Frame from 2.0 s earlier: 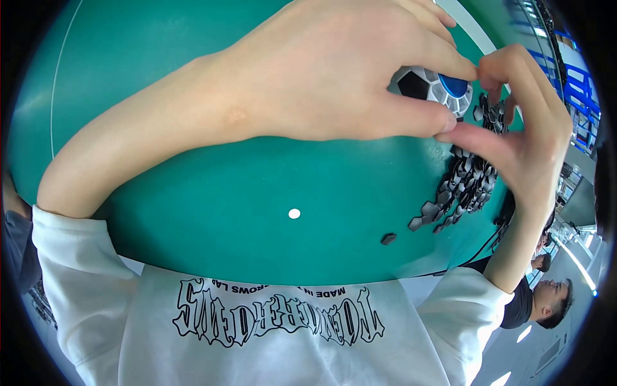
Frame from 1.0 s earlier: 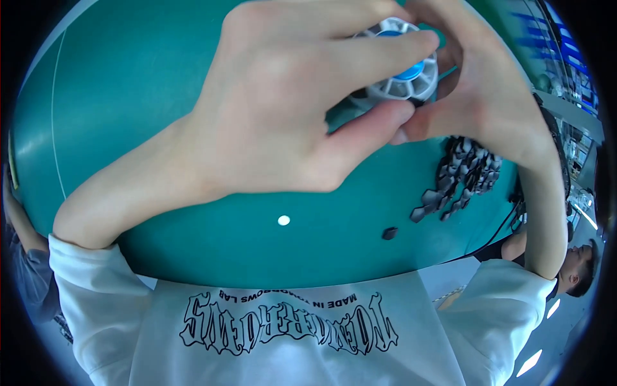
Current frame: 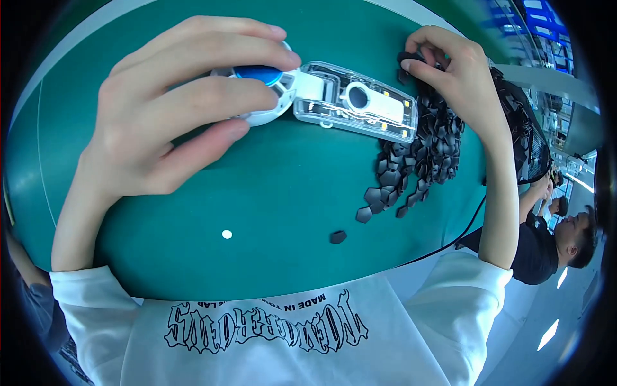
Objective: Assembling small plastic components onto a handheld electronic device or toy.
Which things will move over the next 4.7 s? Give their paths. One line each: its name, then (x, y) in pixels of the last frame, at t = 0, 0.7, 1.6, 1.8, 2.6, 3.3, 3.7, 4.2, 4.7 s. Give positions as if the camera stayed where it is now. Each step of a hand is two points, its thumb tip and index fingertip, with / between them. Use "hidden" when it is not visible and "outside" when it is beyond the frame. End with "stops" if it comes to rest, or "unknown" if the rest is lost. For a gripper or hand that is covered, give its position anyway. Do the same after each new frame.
white soccer-ball handheld fan: (313, 96) (272, 95) (289, 96) (314, 88) (320, 83) (343, 64) (311, 73) (287, 72) (335, 77)
black pentagon piece: (409, 60) (384, 84) (332, 94) (288, 127) (321, 123) (251, 108) (308, 146) (334, 79) (318, 114)
left hand: (222, 115)/(258, 96) (231, 111)/(269, 48) (271, 110)/(310, 50) (285, 100)/(326, 48) (281, 83)/(321, 33) (292, 54)/(310, 16) (270, 60)/(309, 16) (266, 91)/(295, 30) (295, 72)/(322, 54)
right hand: (413, 62)/(413, 49) (397, 96)/(398, 56) (330, 94)/(332, 79) (334, 134)/(339, 119) (337, 125)/(340, 128) (268, 112)/(270, 99) (344, 146)/(335, 134) (354, 94)/(351, 52) (312, 96)/(321, 28)

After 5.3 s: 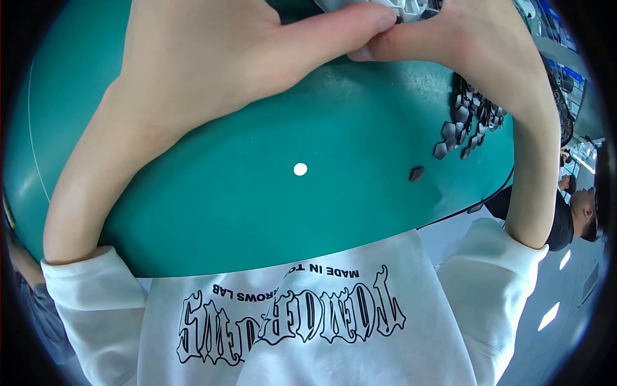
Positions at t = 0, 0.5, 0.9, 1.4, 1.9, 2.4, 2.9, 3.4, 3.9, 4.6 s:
white soccer-ball handheld fan: (403, 8) (396, 9) outside outside outside outside outside (380, 12) outside hidden
black pentagon piece: (397, 19) (384, 30) outside outside outside hidden hidden hidden hidden hidden
black pentagon piece: hidden hidden hidden (459, 89) outside outside outside (372, 27) outside hidden
left hand: (258, 25)/outside (295, 43)/outside (304, 39)/outside outside unknown
right hand: (340, 39)/outside (419, 27)/outside (464, 25)/outside (465, 94)/(472, 89) outside outside unknown

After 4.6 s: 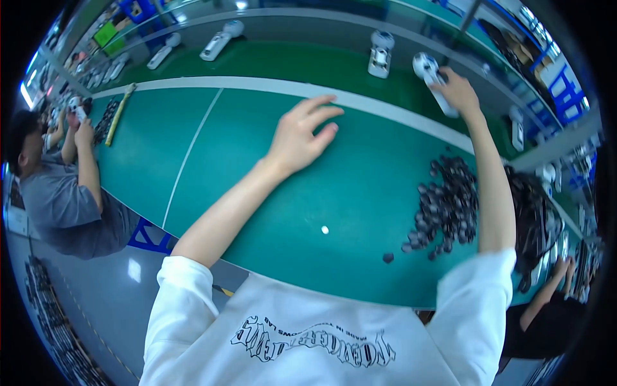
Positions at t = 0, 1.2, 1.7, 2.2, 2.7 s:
white soccer-ball handheld fan: hidden (350, 144) (398, 176) (382, 189) (367, 218)
black pentagon piece: hidden (432, 207) (419, 174) (410, 179) (396, 210)
left hand: (332, 129)/(340, 112) (344, 162)/(343, 128) (385, 195)/(395, 154) (401, 182)/(405, 145) (379, 203)/(398, 164)
right hand: (431, 91)/(438, 71) (438, 212)/(441, 205) (426, 177)/(431, 172) (422, 173)/(425, 155) (432, 205)/(436, 176)

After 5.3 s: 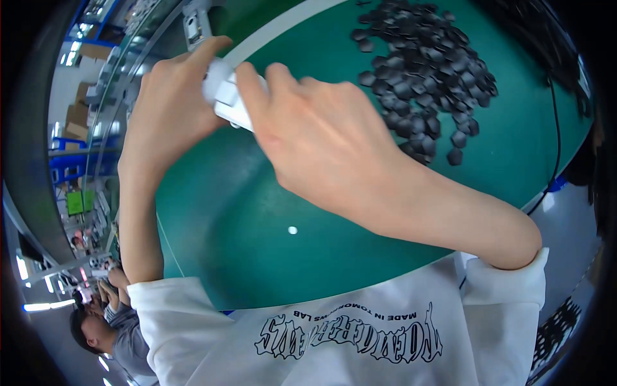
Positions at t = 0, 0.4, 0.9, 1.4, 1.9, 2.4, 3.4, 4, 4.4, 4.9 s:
white soccer-ball handheld fan: (231, 96) (244, 64) (193, 141) (257, 161) (293, 152) (278, 135) (299, 133) (249, 142) (248, 149) (264, 150)
black pentagon piece: hidden hidden hidden hidden (284, 164) (278, 148) hidden hidden hidden hidden
black pentagon piece: hidden hidden hidden (471, 130) (361, 209) (300, 134) (310, 152) (288, 159) (276, 163) (263, 167)
left hand: (222, 97)/(229, 50) (244, 64)/(257, 29) (217, 109)/(219, 75) (285, 194)/(275, 115) (257, 214)/(232, 161) (240, 211)/(218, 166) (238, 206)/(219, 159) (232, 191)/(217, 142) (218, 190)/(208, 140) (226, 183)/(218, 135)
right hand: (287, 132)/(269, 86) (294, 106)/(283, 63) (359, 119)/(347, 96) (486, 133)/(475, 118) (371, 202)/(345, 201) (316, 144)/(288, 128) (325, 163)/(305, 147) (216, 151)/(270, 74) (260, 188)/(252, 111) (412, 151)/(389, 128)

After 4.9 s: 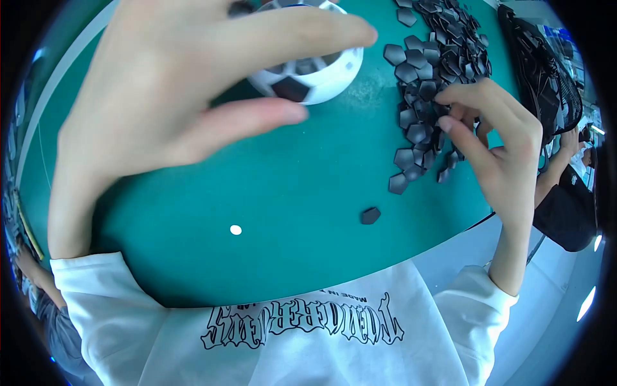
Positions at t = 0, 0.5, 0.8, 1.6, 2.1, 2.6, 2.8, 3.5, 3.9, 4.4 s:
white soccer-ball handheld fan: (304, 63) (279, 59) (312, 65) (161, 92) (235, 72) (244, 45) (202, 56) (198, 44) (202, 38) (220, 21)
black pentagon piece: (290, 89) (231, 75) (272, 77) (158, 103) (209, 103) (206, 77) (173, 77) (157, 66) hidden hidden
black pentagon piece: (441, 110) (434, 98) (443, 101) (171, 103) (270, 90) (290, 61) (248, 76) (238, 54) (138, 76) (200, 54)
black pentagon piece: hidden hidden hidden hidden hidden hidden hidden hidden (394, 75) (325, 74)
left hand: (204, 106)/(220, 14) (192, 86)/(204, 7) (212, 70)/(222, 0) (133, 131)/(128, 56) (155, 162)/(154, 56) (143, 142)/(158, 53) (159, 106)/outside (208, 88)/outside (152, 106)/(179, 2) (214, 71)/outside
right hand: (450, 129)/(444, 99) (451, 116)/(441, 84) (448, 120)/(438, 88) (205, 180)/(142, 121) (495, 59)/outside (489, 27)/outside (341, 117)/outside (233, 90)/outside (406, 87)/(414, 72) (358, 62)/(349, 35)

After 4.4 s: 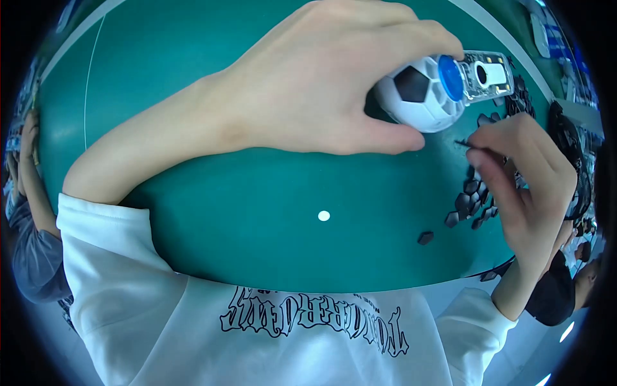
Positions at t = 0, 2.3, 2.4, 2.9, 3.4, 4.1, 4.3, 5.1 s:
white soccer-ball handheld fan: (448, 85) (432, 93) (414, 69) (401, 44) (396, 46) (389, 22) (403, 49) (397, 64)
black pentagon piece: (411, 84) (372, 70) hidden hidden hidden hidden hidden hidden
black pentagon piece: (464, 144) (411, 117) (365, 67) (355, 33) (346, 6) outside (355, 16) (337, 16)
black pentagon piece: hidden hidden hidden (473, 126) (456, 76) (424, 28) (399, 43) (378, 50)
left hand: (431, 112)/(466, 59) (415, 207)/(473, 216) (366, 215)/(422, 232) (434, 185)/(494, 210) (341, 27)/(425, 1) (358, 20)/outside (353, 27)/outside (365, 53)/(443, 26)
right hand: (480, 147)/(488, 136) (477, 142)/(493, 98) (493, 168)/(507, 136) (484, 140)/(491, 127) (469, 85)/(479, 72) (428, 39)/outside (402, 37)/outside (387, 102)/(402, 14)

